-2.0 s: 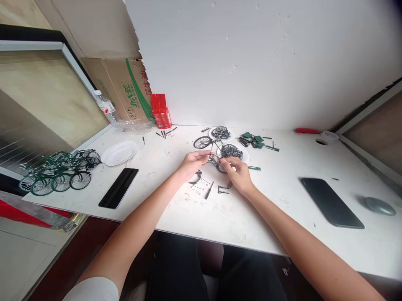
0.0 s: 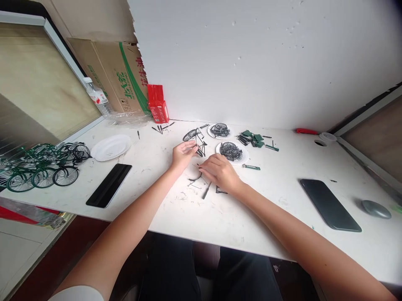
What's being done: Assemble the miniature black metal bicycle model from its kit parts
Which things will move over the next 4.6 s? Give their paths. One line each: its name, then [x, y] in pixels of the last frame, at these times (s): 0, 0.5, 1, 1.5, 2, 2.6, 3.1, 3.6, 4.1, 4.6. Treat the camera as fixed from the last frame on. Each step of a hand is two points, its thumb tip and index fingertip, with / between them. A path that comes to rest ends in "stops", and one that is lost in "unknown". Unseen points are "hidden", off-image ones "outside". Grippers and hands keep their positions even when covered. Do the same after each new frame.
miniature black bicycle frame with front wheel: [197, 140] [204, 142] [210, 145] [213, 148] [213, 148] [213, 148] [199, 142] stops
small black bicycle fitting: [199, 166] [218, 154] [214, 156] [214, 157] [213, 158] [214, 159] hidden hidden hidden hidden
left hand: [200, 146]/[196, 143] [205, 151]/[202, 146] [210, 155]/[208, 150] [212, 159]/[210, 153] [212, 159]/[210, 154] [211, 157]/[209, 154] [203, 147]/[199, 146] stops
right hand: [202, 170]/[199, 169] [220, 157]/[216, 155] [218, 158]/[217, 157] [216, 159]/[217, 160] [215, 160]/[216, 161] [212, 161]/[214, 159] [205, 178]/[201, 178] [202, 179]/[201, 180] [206, 174]/[202, 177] [208, 174]/[202, 178]

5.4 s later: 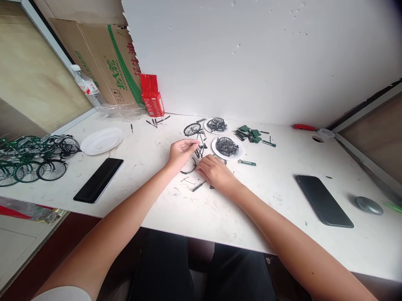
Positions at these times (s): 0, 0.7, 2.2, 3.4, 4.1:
miniature black bicycle frame with front wheel: [199, 137] [209, 143] stops
left hand: [201, 144]/[198, 142] [209, 152]/[207, 148] [211, 154]/[208, 151] stops
right hand: [198, 168]/[198, 172] [212, 153]/[210, 154] stops

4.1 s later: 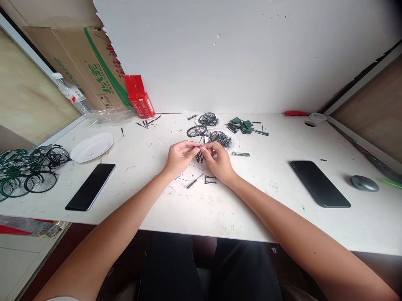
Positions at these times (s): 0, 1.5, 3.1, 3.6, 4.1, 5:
miniature black bicycle frame with front wheel: [201, 140] [200, 140] [189, 133] stops
left hand: [202, 148]/[199, 146] [202, 151]/[201, 146] [189, 143]/[189, 141] stops
right hand: [201, 147]/[201, 151] [202, 147]/[202, 150] [197, 172]/[188, 168] unknown

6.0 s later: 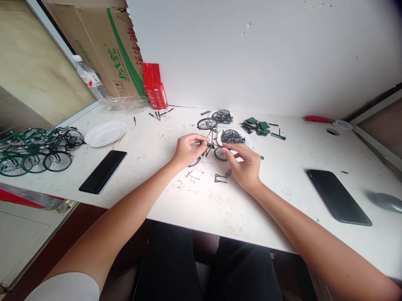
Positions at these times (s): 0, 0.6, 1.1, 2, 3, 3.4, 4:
right hand: [224, 150]/[221, 146] [224, 149]/[222, 146] [225, 147]/[222, 147] [225, 146]/[222, 149] [224, 148]/[223, 154] [225, 147]/[224, 149] [226, 147]/[224, 147]

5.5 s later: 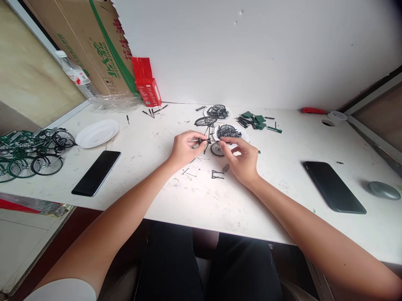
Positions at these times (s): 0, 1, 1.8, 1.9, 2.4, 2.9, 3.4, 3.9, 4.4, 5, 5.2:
right hand: [221, 143]/[220, 140] [220, 145]/[218, 142] [220, 146]/[216, 142] [220, 145]/[216, 142] [218, 144]/[217, 145] [223, 141]/[226, 160] [218, 148]/[220, 150] [220, 144]/[227, 154] [216, 150]/[218, 151] [217, 146]/[223, 154] [218, 144]/[224, 154]

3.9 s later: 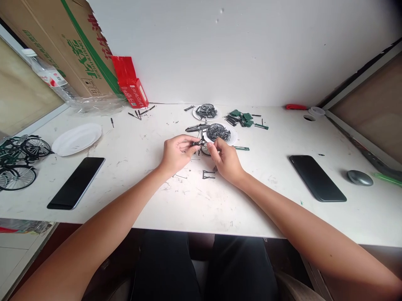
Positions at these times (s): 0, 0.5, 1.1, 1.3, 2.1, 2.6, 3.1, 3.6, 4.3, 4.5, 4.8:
small dark screwdriver: [210, 146] [209, 147] [208, 147] [207, 147] [206, 148] [210, 146] [214, 144] [218, 142] [220, 140] hidden hidden
right hand: [208, 143]/[216, 153] [205, 149]/[208, 151] [205, 146]/[213, 154] [206, 143]/[213, 153] [207, 143]/[205, 158] [205, 147]/[207, 154] [205, 146]/[205, 160] [207, 145]/[219, 150] [205, 148]/[215, 149] [205, 149]/[211, 148] [204, 151]/[211, 151]

